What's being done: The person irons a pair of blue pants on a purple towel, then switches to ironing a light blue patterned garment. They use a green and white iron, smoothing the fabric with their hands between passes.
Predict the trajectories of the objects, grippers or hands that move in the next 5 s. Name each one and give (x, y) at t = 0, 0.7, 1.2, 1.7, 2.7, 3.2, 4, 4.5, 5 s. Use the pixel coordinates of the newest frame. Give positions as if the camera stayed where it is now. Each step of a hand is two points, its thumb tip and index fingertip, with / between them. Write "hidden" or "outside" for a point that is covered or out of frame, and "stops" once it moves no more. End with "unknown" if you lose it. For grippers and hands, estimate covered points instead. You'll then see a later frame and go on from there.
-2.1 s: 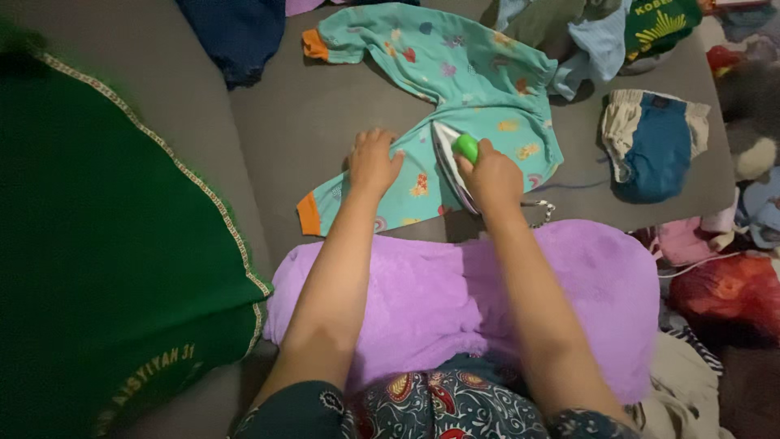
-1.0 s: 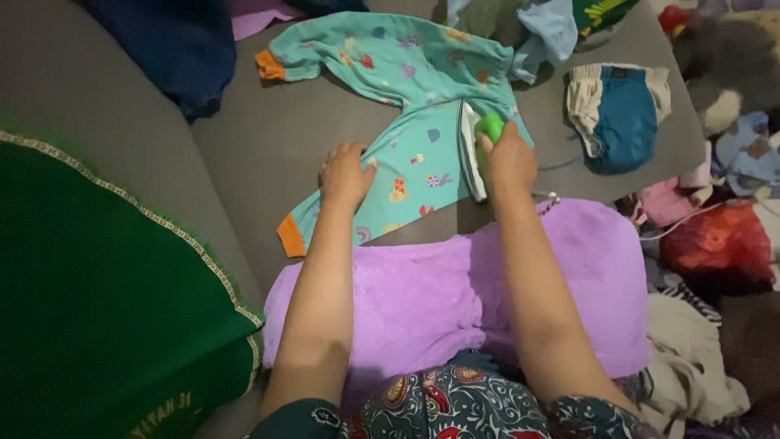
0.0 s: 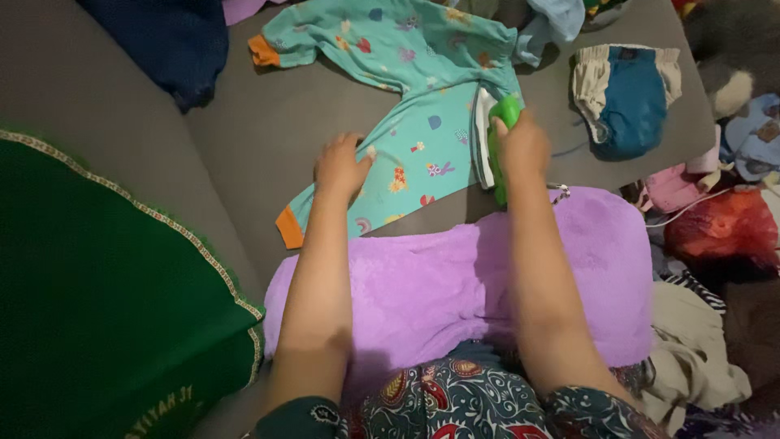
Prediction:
green and white iron: (495, 138) (453, 162) (453, 160) (446, 182) (434, 190) (442, 171) (502, 144) (501, 144) (444, 188)
left hand: (372, 156)/(360, 139) (370, 152)/(350, 140) (376, 154)/(333, 111) (366, 150)/(320, 114) (346, 182)/(340, 177) (355, 178)/(347, 170) (359, 174)/(349, 164) (357, 174)/(346, 167) (336, 193)/(332, 188)
right hand: (492, 124)/(517, 123) (448, 157)/(471, 148) (446, 156)/(470, 149) (440, 183)/(460, 168) (435, 191)/(451, 174) (436, 171)/(461, 158) (499, 127)/(527, 126) (499, 128)/(527, 126) (440, 196)/(455, 176)

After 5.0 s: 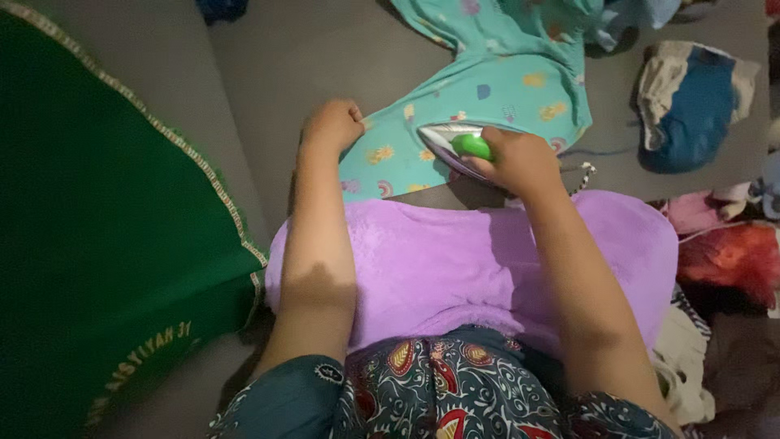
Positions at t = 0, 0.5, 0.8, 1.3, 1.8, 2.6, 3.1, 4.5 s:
green and white iron: (474, 151) (465, 150) (446, 130) (395, 133) (384, 141) (386, 140) (377, 157) (349, 164)
light blue patterned pants with orange cuffs: (475, 66) (486, 64) (485, 56) (487, 66) stops
left hand: (359, 131)/(356, 125) (329, 165)/(314, 157) (317, 154)/(308, 149) (311, 148)/(311, 153) (311, 148)/(308, 149) (311, 155)/(312, 145) (303, 148)/(304, 142) (315, 177)/(300, 171)
right hand: (468, 159)/(489, 141) (466, 162)/(480, 140) (445, 143)/(454, 120) (388, 141)/(397, 115) (376, 151)/(385, 123) (379, 148)/(392, 123) (374, 167)/(386, 140) (344, 167)/(353, 143)

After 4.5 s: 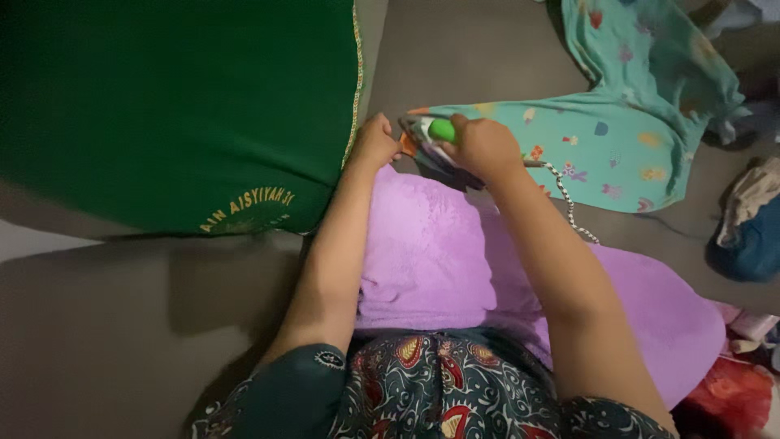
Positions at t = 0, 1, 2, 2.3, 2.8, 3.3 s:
green and white iron: (446, 144) (549, 170) (645, 178) (645, 181) (568, 181) (513, 147)
light blue patterned pants with orange cuffs: (606, 101) (592, 97) (592, 97) (592, 97) (592, 97) (584, 93)
left hand: (397, 144)/(388, 134) (453, 161)/(473, 125) (531, 191)/(565, 151) (529, 192)/(561, 154) (486, 168)/(507, 134) (419, 113)/(420, 93)
right hand: (441, 144)/(458, 125) (545, 167)/(567, 162) (658, 165)/(684, 178) (659, 164)/(682, 176) (564, 185)/(586, 173) (508, 148)/(530, 139)

